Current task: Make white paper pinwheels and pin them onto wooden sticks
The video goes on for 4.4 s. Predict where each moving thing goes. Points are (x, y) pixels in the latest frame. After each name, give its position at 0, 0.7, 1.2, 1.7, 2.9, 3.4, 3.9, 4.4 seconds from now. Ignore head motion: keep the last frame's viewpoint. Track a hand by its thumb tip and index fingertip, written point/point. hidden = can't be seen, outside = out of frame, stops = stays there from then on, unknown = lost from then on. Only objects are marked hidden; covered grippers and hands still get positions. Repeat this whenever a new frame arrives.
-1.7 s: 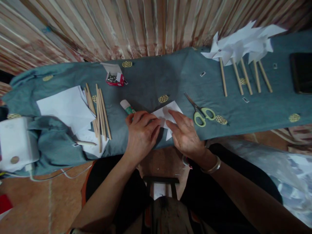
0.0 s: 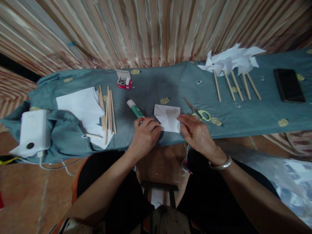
left hand: (161, 130)/(162, 130) (165, 129)/(166, 130) stops
right hand: (182, 124)/(175, 119) (182, 129)/(173, 125) (181, 132)/(176, 127) (174, 131)/(173, 132) (172, 126)/(171, 129) (173, 126)/(168, 125) (172, 129)/(164, 125) (179, 126)/(171, 117)

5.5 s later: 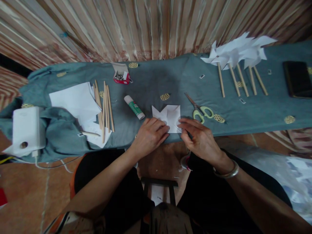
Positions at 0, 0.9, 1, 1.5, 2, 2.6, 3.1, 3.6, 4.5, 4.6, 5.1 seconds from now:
left hand: (169, 134)/(168, 130) (170, 136)/(173, 132) (170, 137)/(174, 132) (171, 138)/(173, 136) (172, 138)/(173, 136) (172, 138)/(173, 136) (172, 137)/(172, 136) (170, 135)/(171, 133) (164, 131)/(165, 129) (162, 130)/(163, 128) (126, 109)/(120, 95)
right hand: (184, 130)/(175, 128) (177, 130)/(177, 130) (177, 129)/(177, 130) (176, 129)/(177, 129) (177, 130)/(177, 129) (177, 130)/(173, 127) (177, 133)/(168, 127) (184, 130)/(172, 123) (184, 119)/(180, 110) (182, 117)/(178, 108) (145, 121)/(149, 108)

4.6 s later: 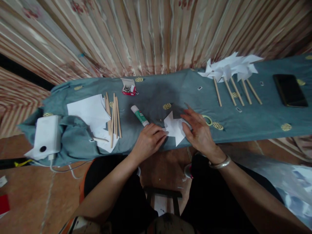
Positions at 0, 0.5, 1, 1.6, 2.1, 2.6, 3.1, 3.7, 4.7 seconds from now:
green and white glue stick: (140, 116) (140, 116) (139, 113) (154, 114) (151, 120) (154, 128) (156, 131) (172, 122) (177, 121)
translucent white glue stick cap: (135, 109) (135, 109) (127, 109) (123, 109) (120, 108) stops
small white glue stick insert: hidden hidden hidden (141, 109) (137, 118) (142, 122) (144, 119) (163, 109) (170, 112)
left hand: (166, 136)/(166, 135) (133, 117)/(129, 105) (131, 112)/(127, 106) (136, 117)/(131, 105) (143, 121)/(140, 110) (148, 130)/(147, 119) (152, 127)/(155, 115) (173, 111)/(171, 106) (170, 120)/(168, 105)
right hand: (183, 124)/(179, 116) (150, 128)/(154, 116) (146, 119)/(144, 114) (161, 124)/(160, 114) (158, 128)/(159, 118) (161, 134)/(156, 129) (165, 138)/(158, 143) (180, 126)/(172, 124) (185, 128)/(179, 119)

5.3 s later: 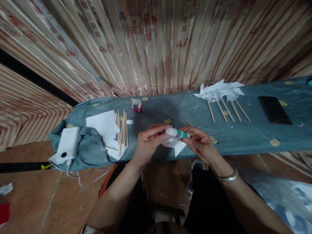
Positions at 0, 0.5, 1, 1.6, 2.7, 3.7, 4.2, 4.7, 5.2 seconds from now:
green and white glue stick: (179, 134) (181, 133) (181, 133) (181, 133) (185, 133) (182, 130) stops
small white glue stick insert: (169, 131) (168, 132) (167, 133) (166, 131) (163, 129) (169, 133) (169, 134) (171, 136) (172, 135)
left hand: (171, 137)/(169, 127) (170, 136)/(169, 129) (168, 137)/(168, 130) (167, 135)/(165, 128) (163, 132)/(162, 126) (170, 136)/(172, 130) (171, 138)/(173, 132) (176, 140)/(175, 133) (176, 140)/(175, 133)

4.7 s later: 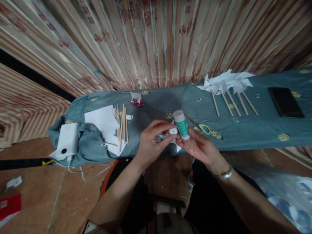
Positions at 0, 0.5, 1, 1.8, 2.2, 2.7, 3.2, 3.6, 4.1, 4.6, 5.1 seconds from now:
green and white glue stick: (182, 125) (182, 125) (180, 128) (178, 131) (175, 133) (171, 136) (165, 134) (176, 137) (182, 137) stops
small white glue stick insert: (173, 131) (174, 131) (161, 124) (167, 126) (169, 126) (172, 129) (170, 132) (180, 137) (185, 138) (184, 140) (183, 140)
left hand: (178, 136)/(177, 128) (178, 136)/(177, 128) (165, 128)/(162, 120) (170, 130)/(168, 122) (172, 131)/(170, 121) (174, 133)/(176, 124) (171, 136)/(173, 129) (179, 141)/(183, 133) (183, 142)/(189, 135) (184, 143)/(189, 136) (184, 144)/(189, 137)
right hand: (187, 130)/(181, 128) (188, 130)/(182, 128) (189, 134)/(186, 126) (185, 136)/(181, 128) (180, 136)/(175, 130) (173, 142)/(170, 133) (187, 130)/(185, 128) (181, 137)/(180, 133) (186, 138)/(187, 135) (185, 139)/(186, 135) (184, 139)/(184, 136)

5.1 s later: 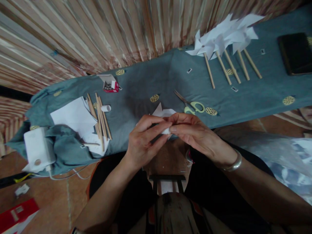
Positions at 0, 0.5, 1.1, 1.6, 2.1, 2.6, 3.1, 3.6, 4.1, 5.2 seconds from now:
green and white glue stick: (163, 132) (161, 129) (162, 131) (160, 131) (125, 126) stops
small white glue stick insert: (168, 131) (167, 128) (168, 130) (166, 129) (138, 125) stops
left hand: (170, 134)/(175, 125) (168, 132)/(172, 123) (169, 133)/(173, 124) (168, 133)/(170, 124) (139, 126)/(142, 121) (138, 128)/(141, 118) (146, 130)/(149, 123) (164, 137)/(168, 129) stops
right hand: (169, 129)/(168, 125) (169, 129)/(168, 123) (169, 129)/(171, 124) (168, 129)/(168, 124) (171, 121)/(171, 120) (169, 121)/(168, 121) (167, 120)/(167, 123) (165, 120)/(165, 122) (165, 121)/(166, 126) (172, 125)/(163, 122)

